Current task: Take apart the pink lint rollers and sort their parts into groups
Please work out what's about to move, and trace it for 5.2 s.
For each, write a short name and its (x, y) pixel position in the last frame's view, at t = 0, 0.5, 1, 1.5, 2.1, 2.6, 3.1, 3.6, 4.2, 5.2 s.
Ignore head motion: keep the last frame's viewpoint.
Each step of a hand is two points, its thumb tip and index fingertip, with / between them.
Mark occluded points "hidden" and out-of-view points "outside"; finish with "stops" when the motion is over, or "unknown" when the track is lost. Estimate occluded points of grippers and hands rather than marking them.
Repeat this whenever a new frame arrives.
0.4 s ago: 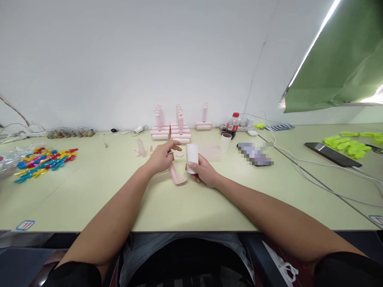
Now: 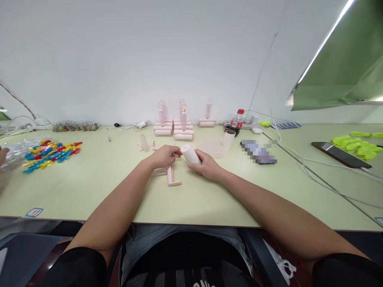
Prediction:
white lint paper roll: (191, 156) (191, 156) (191, 156) (192, 157) (193, 159) (193, 160) (193, 159) (193, 154) (186, 151) (177, 142)
left hand: (191, 158)/(200, 158) (196, 143)/(199, 143) (207, 155)/(204, 149) (206, 156)/(203, 149) (207, 156)/(203, 150) (209, 157)/(199, 151) (208, 153)/(197, 148) (208, 152)/(201, 138) (201, 141)/(200, 140) (189, 133)/(187, 140)
right hand: (207, 165)/(205, 156) (207, 166)/(205, 157) (207, 166)/(204, 158) (206, 167)/(204, 159) (206, 167)/(203, 159) (207, 168)/(206, 163) (206, 166)/(206, 162) (207, 156)/(210, 160) (212, 163)/(204, 155) (212, 153)/(211, 152)

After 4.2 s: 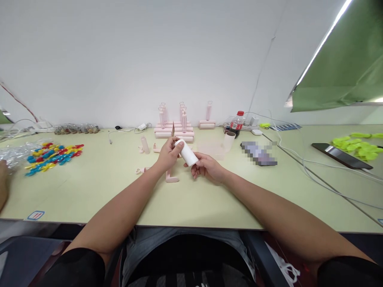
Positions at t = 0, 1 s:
white lint paper roll: (187, 153) (177, 144)
left hand: (201, 143)/(200, 142) (190, 136)/(187, 142)
right hand: (213, 165)/(205, 156) (213, 155)/(212, 154)

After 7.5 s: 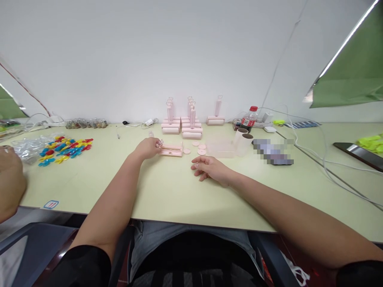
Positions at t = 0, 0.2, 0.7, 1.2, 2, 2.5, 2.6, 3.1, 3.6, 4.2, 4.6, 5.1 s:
clear pink handle tube: (160, 143) (161, 143) (161, 141) (163, 139) (189, 153) (175, 147) (166, 140) (149, 140) (152, 140) (153, 138) stops
pink heart-loop handle cap: hidden hidden hidden hidden (196, 163) (193, 178) (191, 180) (194, 172) (193, 172) (195, 173) (171, 162) (149, 151)
left hand: (177, 152)/(177, 150) (179, 150)/(180, 149) (180, 145)/(181, 144) (182, 143)/(182, 144) (212, 140)/(209, 151) (194, 128)/(196, 148) (182, 123)/(185, 138) (173, 145)/(166, 148) (172, 148)/(170, 146) (192, 142)/(190, 143) (215, 173)/(210, 175) (169, 150)/(163, 153)
right hand: (212, 166)/(210, 164) (212, 167)/(210, 165) (212, 167)/(211, 166) (212, 167)/(211, 166) (209, 168)/(212, 173) (208, 186)/(213, 190) (207, 187)/(213, 190) (208, 178)/(219, 183) (208, 178)/(219, 182) (207, 178)/(219, 181) (209, 179)/(214, 183) (208, 178)/(208, 180)

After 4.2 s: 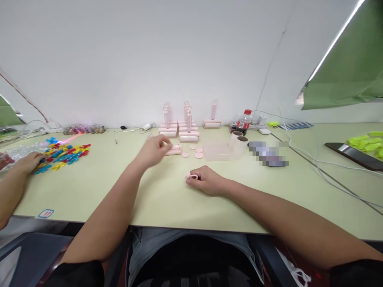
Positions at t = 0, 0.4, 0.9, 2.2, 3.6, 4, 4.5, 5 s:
pink heart-loop handle cap: (192, 177) (168, 166) (145, 156) (148, 152) stops
pink roller frame with handle: (212, 121) (212, 121) (212, 121) (216, 123) (184, 147) (196, 153) (176, 142) (180, 145)
translucent pink roller cover: (212, 125) (212, 125) (212, 125) (212, 125) hidden (206, 158) (215, 162) (216, 160)
white lint paper roll: hidden hidden hidden hidden hidden (205, 158) (184, 143) (188, 147)
left hand: (189, 146)/(187, 147) (212, 176)/(207, 179) (166, 154)/(161, 157) (165, 163)/(160, 161) (217, 155)/(213, 154) (216, 152)/(212, 150) (192, 135)/(192, 139) (195, 138)/(196, 142)
right hand: (204, 181)/(216, 184) (207, 182)/(211, 186) (205, 182)/(206, 183) (229, 116)/(232, 106) (205, 164)/(195, 138) (222, 163)/(222, 149) (239, 169)/(231, 155) (241, 170)/(231, 160)

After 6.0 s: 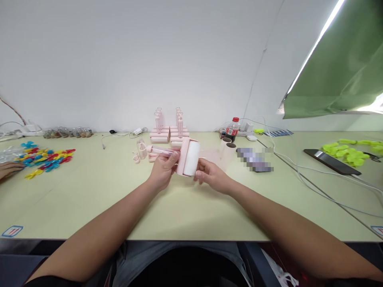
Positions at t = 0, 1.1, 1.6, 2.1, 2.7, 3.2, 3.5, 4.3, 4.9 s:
pink roller frame with handle: (183, 156) (186, 180) (180, 181) (179, 181) (175, 181) (174, 180) (174, 183) (160, 181) (162, 185)
white lint paper roll: (191, 158) (188, 170) (184, 171) (183, 169) (181, 171) (182, 175) (183, 175) (188, 173) (187, 172)
left hand: (199, 152)/(201, 152) (201, 167)/(192, 163) (198, 167)/(189, 162) (196, 167)/(192, 164) (190, 163)/(198, 162) (192, 163)/(205, 161) (193, 162)/(202, 161) (184, 162)/(191, 161) (200, 162)/(199, 157)
right hand: (212, 172)/(208, 164) (208, 172)/(205, 172) (203, 173)/(201, 175) (204, 172)/(202, 170) (201, 180)/(200, 169) (200, 185)/(198, 174) (198, 185)/(198, 175) (201, 185)/(203, 175) (202, 184)/(204, 176)

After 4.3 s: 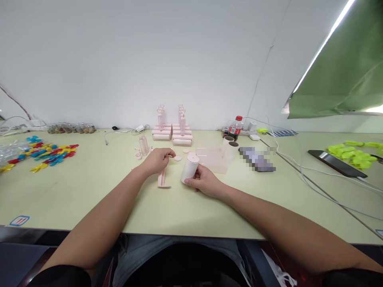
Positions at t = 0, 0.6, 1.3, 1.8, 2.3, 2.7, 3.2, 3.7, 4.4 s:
white lint paper roll: (190, 170) (188, 170) (187, 171) (186, 174) (188, 170) (188, 167) (181, 152) (178, 152) (177, 154)
round pink end cap: (193, 158) (188, 158) (181, 160) (178, 164) hidden hidden hidden hidden hidden
left hand: (185, 159)/(193, 158) (201, 159)/(201, 155) (205, 169)/(201, 160) (204, 174)/(197, 163) (205, 168)/(200, 148) (203, 159)/(201, 152) (195, 149)/(192, 153) (190, 145)/(188, 150) (190, 144)/(188, 151)
right hand: (202, 182)/(205, 173) (204, 181)/(205, 174) (204, 184)/(206, 178) (206, 185)/(207, 181) (206, 176)/(208, 179) (208, 168)/(210, 176) (207, 175)/(204, 171) (210, 180)/(205, 165) (211, 184)/(203, 166)

